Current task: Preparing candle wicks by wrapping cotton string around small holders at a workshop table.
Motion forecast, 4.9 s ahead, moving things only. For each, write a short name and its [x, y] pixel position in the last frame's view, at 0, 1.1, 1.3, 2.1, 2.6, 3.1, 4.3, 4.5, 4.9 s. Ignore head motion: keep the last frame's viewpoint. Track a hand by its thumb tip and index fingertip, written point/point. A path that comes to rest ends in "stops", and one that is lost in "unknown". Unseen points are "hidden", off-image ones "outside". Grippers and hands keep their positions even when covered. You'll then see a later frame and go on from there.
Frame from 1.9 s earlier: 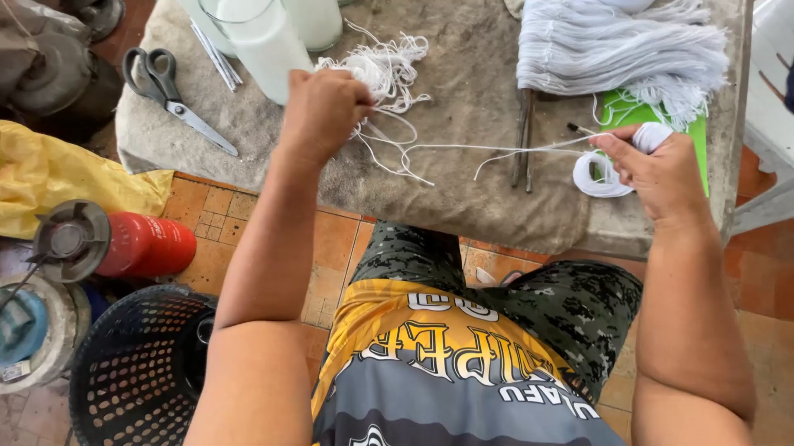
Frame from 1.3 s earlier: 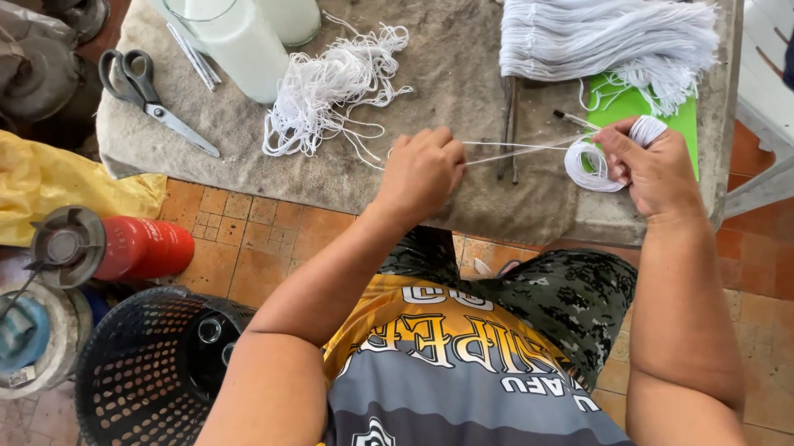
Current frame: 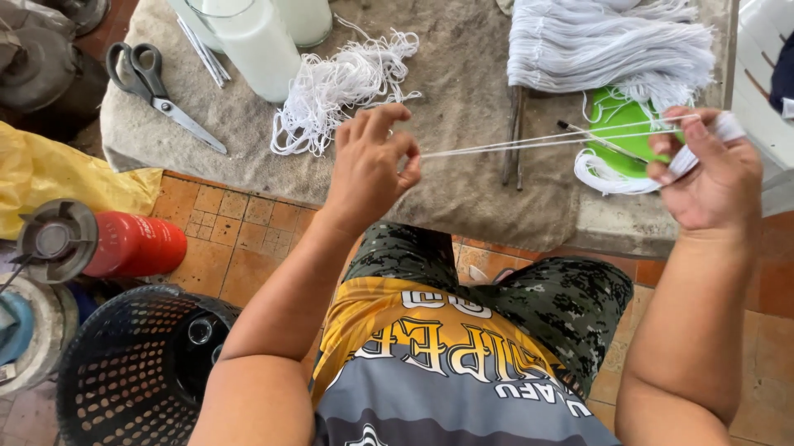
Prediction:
small hank of looped white strings: [722, 129] [553, 145] [510, 150] [562, 157] [503, 184] [734, 190] [584, 165] [636, 170] [641, 169]
single white cotton string: [546, 140] [503, 152] [488, 176] [493, 140] [497, 159] hidden hidden hidden hidden
single white cotton string: hidden hidden hidden hidden hidden hidden [489, 166] [520, 168] [539, 168]
left hand: [416, 163]/[409, 161] [504, 160]/[500, 151] [503, 164]/[500, 164] [488, 148]/[486, 140] [504, 145]/[506, 130] [373, 143]/[370, 139] [389, 107]/[389, 104] [376, 105]/[380, 103] [476, 167]/[475, 154]
right hand: [689, 125]/[692, 129] [518, 145]/[510, 150] [494, 156]/[487, 157] [509, 149]/[504, 143] [461, 234]/[477, 228] outside [540, 172]/[542, 168] [591, 172]/[593, 173] [596, 166]/[598, 173]

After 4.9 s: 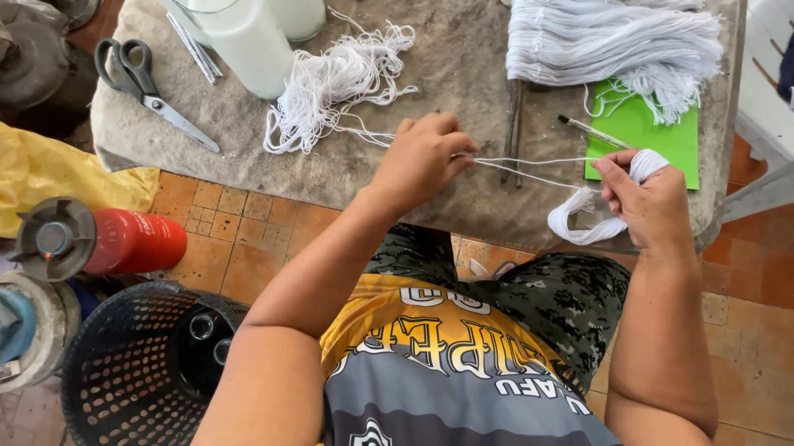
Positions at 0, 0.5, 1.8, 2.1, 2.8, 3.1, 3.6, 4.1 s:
small hank of looped white strings: [645, 166] [649, 166] [682, 164] [690, 161] [592, 184] [591, 185] [515, 153] [572, 146]
single white cotton string: [540, 165] [543, 162] [527, 157] [532, 156] [500, 168] [519, 145] [524, 196] [511, 138]
left hand: [474, 165]/[473, 151] [495, 157]/[482, 155] [423, 142]/[417, 144] [427, 147]/[414, 142] [505, 144]/[521, 115] [522, 151]/[522, 130] [519, 186]/[521, 178] [500, 143]/[499, 136]
right hand: [598, 163]/[600, 169] [602, 161]/[601, 165] [638, 152]/[641, 142] [655, 149]/[657, 137] [519, 154]/[560, 112] [527, 146]/[580, 108] [507, 162]/[480, 159] [516, 131]/[516, 131]

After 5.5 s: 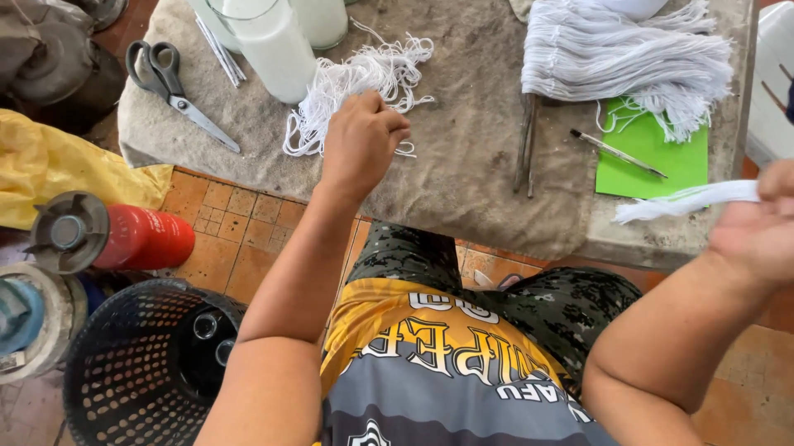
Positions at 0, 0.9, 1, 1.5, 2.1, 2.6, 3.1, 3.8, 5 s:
small hank of looped white strings: [726, 193] [573, 153] [599, 159] [651, 168] [635, 208] [667, 178] [681, 179] [716, 164] [631, 165]
single white cotton string: hidden [505, 141] [519, 129] [528, 152] [564, 167] [538, 161] [556, 143] [590, 176] [509, 178]
left hand: [412, 131]/[404, 124] [481, 157]/[478, 153] [447, 148]/[443, 152] [436, 146]/[438, 155] [478, 197]/[470, 193] [443, 131]/[433, 133] [446, 127]/[436, 126] [525, 155]/[518, 157] [415, 178]/[403, 177]
right hand: outside/[792, 208] [550, 136]/[529, 145] [601, 128]/[578, 136] [620, 150]/[608, 158] [670, 159]/[663, 161] [650, 159]/[650, 166] [684, 158]/[687, 156] [663, 158]/[660, 167] [588, 170]/[597, 171]

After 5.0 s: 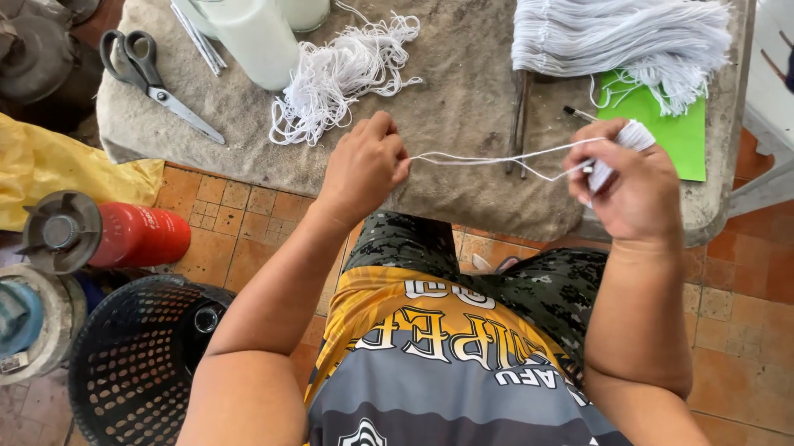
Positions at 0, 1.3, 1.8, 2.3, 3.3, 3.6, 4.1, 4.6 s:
small hank of looped white strings: [628, 141] [573, 148] [567, 149] [574, 157] [655, 161] [674, 177] [603, 149] [511, 171]
single white cotton string: [502, 159] [515, 153] [504, 138] [504, 143] [529, 147] hidden hidden hidden
left hand: [407, 161]/[394, 161] [514, 157]/[510, 146] [495, 137]/[493, 124] [499, 149]/[497, 140] [463, 150]/[476, 142] [332, 100]/[322, 106] [429, 136]/[433, 139] [477, 185]/[463, 179]
right hand: [583, 147]/[593, 148] [535, 141]/[523, 141] [513, 148]/[512, 150] [518, 149]/[515, 145] [656, 141]/[667, 157] [764, 158]/[740, 180] [548, 151]/[560, 98] [472, 200]/[467, 182]

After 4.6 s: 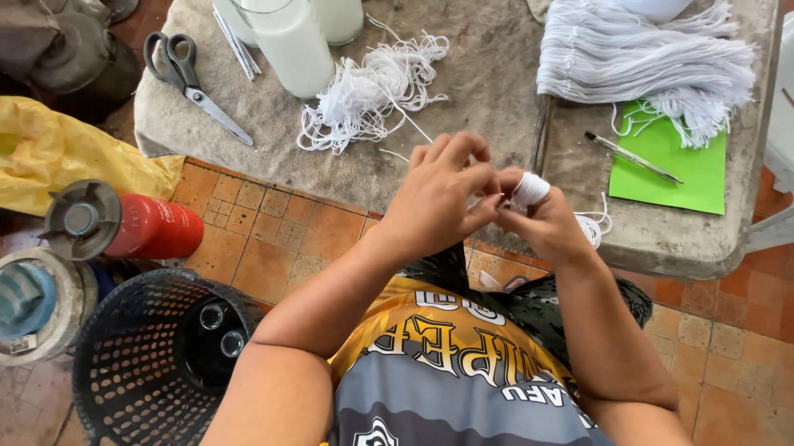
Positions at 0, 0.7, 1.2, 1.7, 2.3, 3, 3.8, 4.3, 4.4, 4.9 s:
small hank of looped white strings: [530, 190] [609, 166] [655, 177] [635, 223] [629, 225] [625, 224] [726, 184] [587, 182] [585, 186] [585, 191]
single white cotton string: [416, 126] [492, 148] [546, 155] [560, 153] [575, 154] [574, 153] [549, 148] [520, 162] [522, 168] [526, 170]
left hand: [496, 201]/[483, 194] [396, 134]/[382, 151] [468, 163]/[471, 153] [471, 192]/[465, 186] [516, 195]/[503, 197] [490, 130]/[481, 128] [418, 145]/[406, 139] [532, 173]/[532, 151] [526, 173]/[525, 160] [526, 170]/[523, 165]
right hand: [489, 215]/[485, 197] [580, 175]/[585, 175] [631, 166]/[637, 170] [678, 173]/[674, 173] [684, 175]/[679, 176] [687, 177]/[683, 179] [688, 160]/[715, 161] [534, 160]/[535, 157] [530, 165]/[530, 161] [535, 165]/[533, 165]

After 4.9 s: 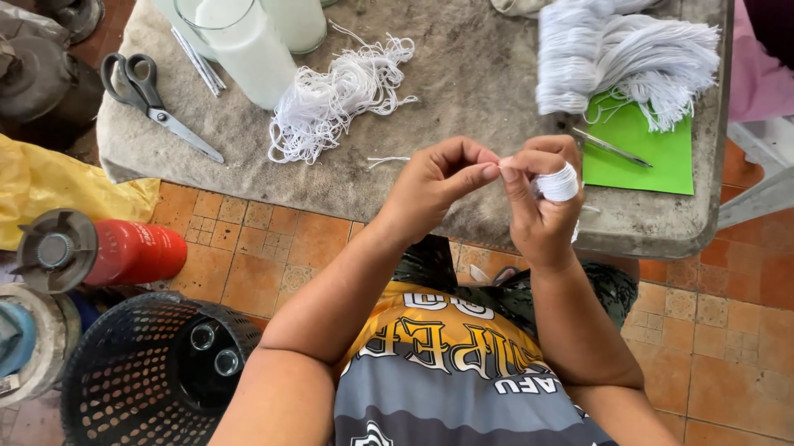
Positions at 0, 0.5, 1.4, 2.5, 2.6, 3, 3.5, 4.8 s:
small hank of looped white strings: [557, 183] [503, 174] [545, 180] [647, 171] [601, 209] [676, 225] [494, 191] [651, 208]
single white cotton string: [499, 167] [497, 199] [497, 166] hidden hidden hidden hidden hidden
single white cotton string: hidden hidden hidden hidden hidden hidden [376, 137] [546, 165]
left hand: [499, 167]/[496, 162] [501, 192]/[500, 189] [488, 171]/[485, 167] [502, 224]/[515, 220] [471, 218]/[490, 211] [331, 125]/[341, 116] [470, 203]/[463, 198] [470, 173]/[459, 176]
right hand: [506, 162]/[505, 161] [496, 176]/[488, 182] [493, 165]/[502, 170] [683, 142]/[684, 74] [762, 147]/[776, 77] [721, 177]/[714, 190] [455, 208]/[447, 163] [646, 185]/[646, 188]

